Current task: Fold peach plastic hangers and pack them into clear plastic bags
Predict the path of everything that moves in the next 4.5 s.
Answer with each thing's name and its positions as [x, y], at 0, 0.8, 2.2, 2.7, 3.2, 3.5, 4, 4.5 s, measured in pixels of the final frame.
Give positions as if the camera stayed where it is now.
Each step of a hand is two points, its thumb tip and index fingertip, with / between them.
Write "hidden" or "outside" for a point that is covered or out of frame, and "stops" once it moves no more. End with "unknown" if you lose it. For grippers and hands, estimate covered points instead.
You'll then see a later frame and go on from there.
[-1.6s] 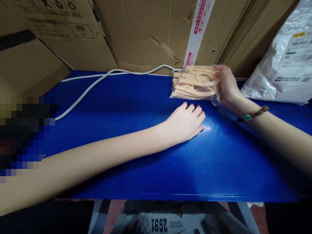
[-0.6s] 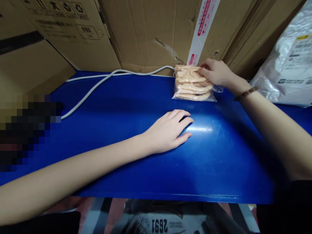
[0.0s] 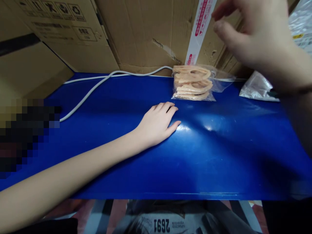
clear plastic bag: [196, 77] [196, 77] [196, 77] [195, 74] [197, 73] [196, 70] [194, 119] [193, 123]
bunch of folded peach hangers: [192, 77] [192, 77] [192, 77] [193, 75] [194, 74] [194, 71] [185, 120] [183, 125]
left hand: [178, 121]/[176, 110] [179, 124]/[178, 109] [179, 123]/[178, 109] [182, 80]/[184, 81] [189, 78]/[188, 79] [185, 71]/[178, 61] [176, 113]/[169, 97] [174, 125]/[166, 103]
right hand: [214, 32]/[209, 23] [190, 128]/[184, 111] [192, 129]/[184, 112] [210, 75]/[203, 69] [211, 73]/[207, 72] [214, 79]/[210, 69] [209, 112]/[199, 107] [205, 121]/[202, 111]

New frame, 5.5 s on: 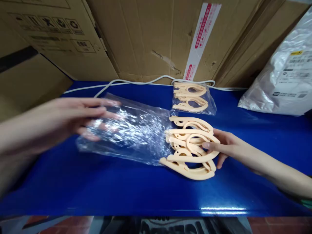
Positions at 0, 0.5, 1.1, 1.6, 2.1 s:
clear plastic bag: [128, 130] [200, 125] [275, 154] [292, 130] [295, 128]
clear plastic bag: [194, 99] [194, 99] [194, 99] [194, 97] [200, 97]
bunch of folded peach hangers: [192, 148] [186, 152] stops
bunch of folded peach hangers: [190, 98] [190, 98] [190, 98] [192, 97] [197, 97]
left hand: [119, 115]/[126, 109] [171, 81]/[170, 69] [176, 98]/[167, 101] [184, 94]/[176, 96] [188, 92]/[181, 81]
right hand: [200, 149]/[193, 135] [218, 83]/[206, 79] [256, 124]/[253, 124] [253, 129]/[253, 112] [216, 118]/[212, 91]

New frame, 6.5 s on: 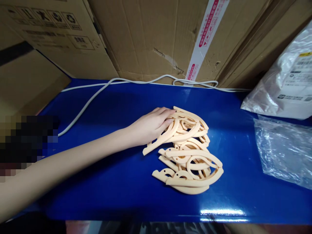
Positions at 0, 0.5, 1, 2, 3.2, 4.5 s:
peach folding hanger: hidden hidden hidden [262, 48] [198, 89] [188, 80]
peach hanger end clip: hidden hidden hidden [166, 93] [162, 83] [162, 83]
left hand: [173, 119]/[175, 113] [173, 117]/[176, 114] [211, 105]/[211, 106] [171, 81]/[169, 86] [200, 89]/[204, 85] [188, 77]/[189, 77]

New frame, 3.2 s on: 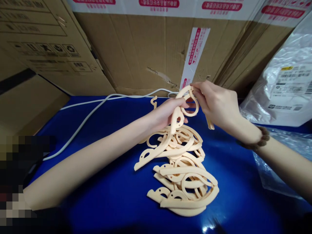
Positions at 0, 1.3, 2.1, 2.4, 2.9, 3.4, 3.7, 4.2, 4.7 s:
peach folding hanger: [188, 104] [178, 96] [205, 94] [213, 91] [202, 81] [186, 96] [200, 97] [206, 106] [205, 108]
peach hanger hook: hidden hidden [181, 94] [175, 105] stops
peach hanger end clip: hidden hidden hidden hidden [171, 99] [172, 102] [167, 87] [155, 101] [155, 104]
left hand: [189, 106]/[193, 102] [178, 93]/[179, 93] [178, 90]/[177, 99] [177, 101]/[169, 107] [179, 92]/[182, 93] [179, 91]/[178, 103] [168, 88]/[167, 100] [156, 101]/[154, 98] [162, 160]/[171, 122]
right hand: [195, 90]/[193, 87] [175, 91]/[178, 104] [199, 84]/[192, 92] [212, 77]/[206, 77] [204, 83]/[205, 80] [188, 99]/[189, 100] [196, 88]/[193, 97] [207, 110]/[206, 111] [210, 113]/[204, 112]

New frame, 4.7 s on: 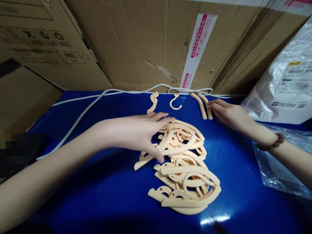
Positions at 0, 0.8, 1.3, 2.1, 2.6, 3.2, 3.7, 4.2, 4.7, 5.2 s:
peach folding hanger: [165, 146] [175, 112] [215, 88] [208, 77] [204, 71] [190, 90] [191, 106] [188, 100] [192, 94] [200, 78]
peach hanger end clip: hidden hidden [191, 98] [158, 103] stops
peach hanger arm: hidden hidden hidden hidden hidden hidden [207, 100] [212, 106] [207, 110] [207, 109]
left hand: [164, 159]/[172, 119] [178, 114]/[176, 85] [186, 72]/[188, 86] [161, 95]/[157, 97] [191, 93]/[196, 97] [200, 100]/[201, 100] [180, 120]/[192, 112] [193, 107]/[200, 100] [198, 99]/[200, 96] [183, 68]/[172, 88]
right hand: [212, 110]/[206, 109] [187, 96]/[178, 94] [214, 67]/[211, 66] unknown

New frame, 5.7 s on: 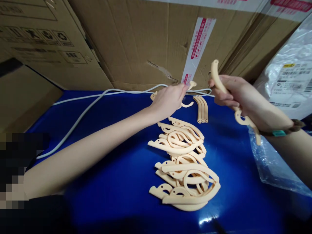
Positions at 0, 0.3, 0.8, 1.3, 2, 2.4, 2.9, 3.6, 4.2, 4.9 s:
peach folding hanger: [227, 94] [219, 95] [199, 73] [201, 85] [218, 100] [212, 109] [208, 109] stops
peach folding hanger: hidden hidden hidden hidden [183, 127] [183, 128] [185, 122] [210, 92] [244, 100] [192, 97]
peach hanger hook: [187, 96] [182, 107] [181, 108] [181, 108] [181, 108] [181, 108] [181, 108] [181, 108] [181, 108] hidden
peach hanger end clip: hidden hidden [178, 89] [191, 97] [160, 103] [162, 96] stops
peach hanger end clip: hidden hidden hidden hidden hidden hidden hidden [192, 97] [163, 100] hidden
left hand: [187, 89]/[185, 98] [187, 98]/[180, 104] [188, 77]/[191, 80] [198, 73]/[195, 96] [163, 94]/[160, 95] [175, 119]/[174, 115] [179, 122]/[176, 124] [187, 71]/[189, 87] [165, 88]/[163, 94] [196, 102]/[200, 92]
right hand: [211, 80]/[207, 89] [222, 77]/[222, 74] [219, 81]/[208, 77] [204, 91]/[206, 97] [218, 100]/[216, 99] [216, 114]/[210, 112] [185, 123]/[182, 118] [200, 73]/[203, 72] [216, 74]/[209, 81] [213, 89]/[215, 86]

